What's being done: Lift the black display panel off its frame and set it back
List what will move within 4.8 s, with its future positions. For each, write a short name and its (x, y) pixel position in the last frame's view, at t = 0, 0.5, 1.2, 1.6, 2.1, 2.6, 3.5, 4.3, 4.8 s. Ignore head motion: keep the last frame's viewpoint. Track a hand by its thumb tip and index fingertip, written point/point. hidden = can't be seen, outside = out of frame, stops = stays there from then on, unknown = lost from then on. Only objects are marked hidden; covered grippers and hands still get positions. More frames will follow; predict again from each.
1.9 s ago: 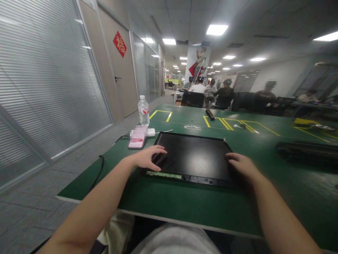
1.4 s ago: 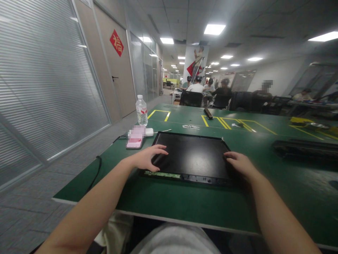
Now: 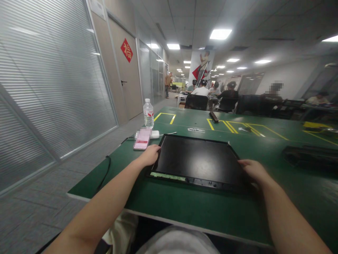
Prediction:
black display panel: (198, 157) (197, 157) (198, 155) (198, 155) (198, 154) (198, 155) (198, 153) (198, 147) (207, 148)
left hand: (157, 153)/(164, 150) (157, 153)/(164, 145) (162, 148)/(161, 141) (165, 149)/(162, 142) (166, 150)/(165, 142) (165, 151)/(165, 143) (166, 147)/(167, 139) (163, 143)/(164, 133) (163, 141)/(165, 137)
right hand: (242, 169)/(235, 164) (244, 168)/(237, 163) (244, 167)/(238, 163) (244, 168)/(238, 163) (243, 168)/(237, 163) (244, 168)/(237, 163) (242, 166)/(237, 163) (240, 157)/(239, 157) (253, 152)/(252, 154)

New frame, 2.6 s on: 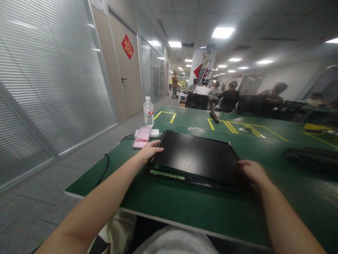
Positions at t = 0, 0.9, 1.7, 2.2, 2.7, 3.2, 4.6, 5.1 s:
black display panel: (198, 155) (198, 153) (199, 146) (207, 148) (231, 143) hidden hidden (263, 156)
left hand: (165, 150)/(165, 142) (165, 147)/(166, 138) (163, 142)/(164, 132) (163, 140)/(165, 136) (166, 152)/(166, 146) (166, 157)/(168, 152) (157, 154)/(167, 153) (157, 155)/(167, 153)
right hand: (243, 169)/(237, 163) (241, 166)/(237, 163) (240, 157)/(239, 157) (254, 153)/(253, 155) (267, 155)/(268, 154) unknown

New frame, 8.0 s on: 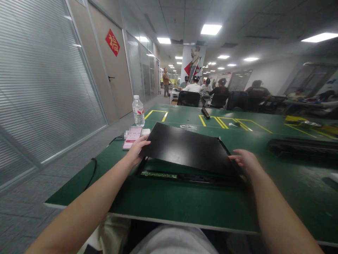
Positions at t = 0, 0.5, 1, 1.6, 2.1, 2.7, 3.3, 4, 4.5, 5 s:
left hand: (152, 143)/(155, 135) (153, 145)/(153, 138) (154, 146)/(154, 139) (154, 148)/(153, 141) (155, 148)/(153, 141) (154, 149)/(152, 142) (157, 148)/(155, 140) (156, 144)/(157, 137) stops
right hand: (233, 151)/(233, 150) (233, 152)/(235, 152) (233, 153)/(233, 153) (232, 156)/(231, 156) stops

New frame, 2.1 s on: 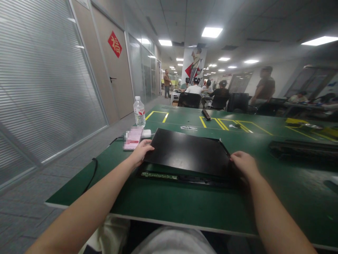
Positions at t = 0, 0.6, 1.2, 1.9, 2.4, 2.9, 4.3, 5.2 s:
left hand: (155, 149)/(153, 142) (155, 149)/(153, 143) (158, 149)/(156, 141) (157, 145)/(158, 138) (156, 147)/(158, 137) (157, 145)/(158, 137) (159, 147)/(158, 139) (158, 148)/(157, 141)

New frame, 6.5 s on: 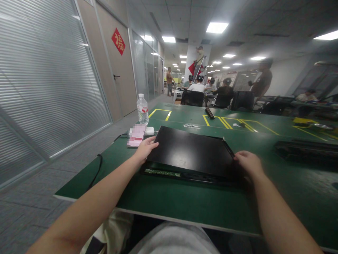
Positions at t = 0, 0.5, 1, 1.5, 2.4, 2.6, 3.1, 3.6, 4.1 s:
left hand: (161, 144)/(159, 138) (162, 149)/(160, 143) (160, 151)/(160, 148) (160, 151)/(159, 147) unknown

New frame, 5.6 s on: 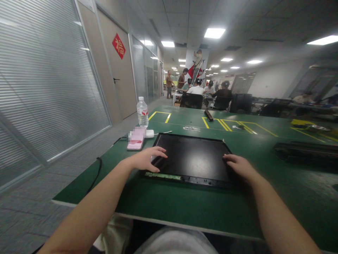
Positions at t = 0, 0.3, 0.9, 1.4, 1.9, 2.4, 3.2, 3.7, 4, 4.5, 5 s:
left hand: (159, 172)/(168, 159) (159, 172)/(168, 159) (153, 154)/(157, 152) (152, 155)/(157, 152) (151, 153)/(156, 149) (151, 153)/(158, 145) (155, 149)/(157, 141) (158, 146)/(156, 137) (160, 146)/(156, 138) (161, 147)/(160, 143) (159, 147)/(159, 146)
right hand: (228, 163)/(223, 158) (228, 162)/(223, 158) (235, 161)/(231, 157) (239, 167)/(231, 159) (239, 167)/(231, 159) (239, 166)/(231, 159) (240, 166)/(233, 160) (235, 165)/(232, 159) (236, 165)/(233, 160) (235, 165)/(232, 159) (239, 166)/(232, 160)

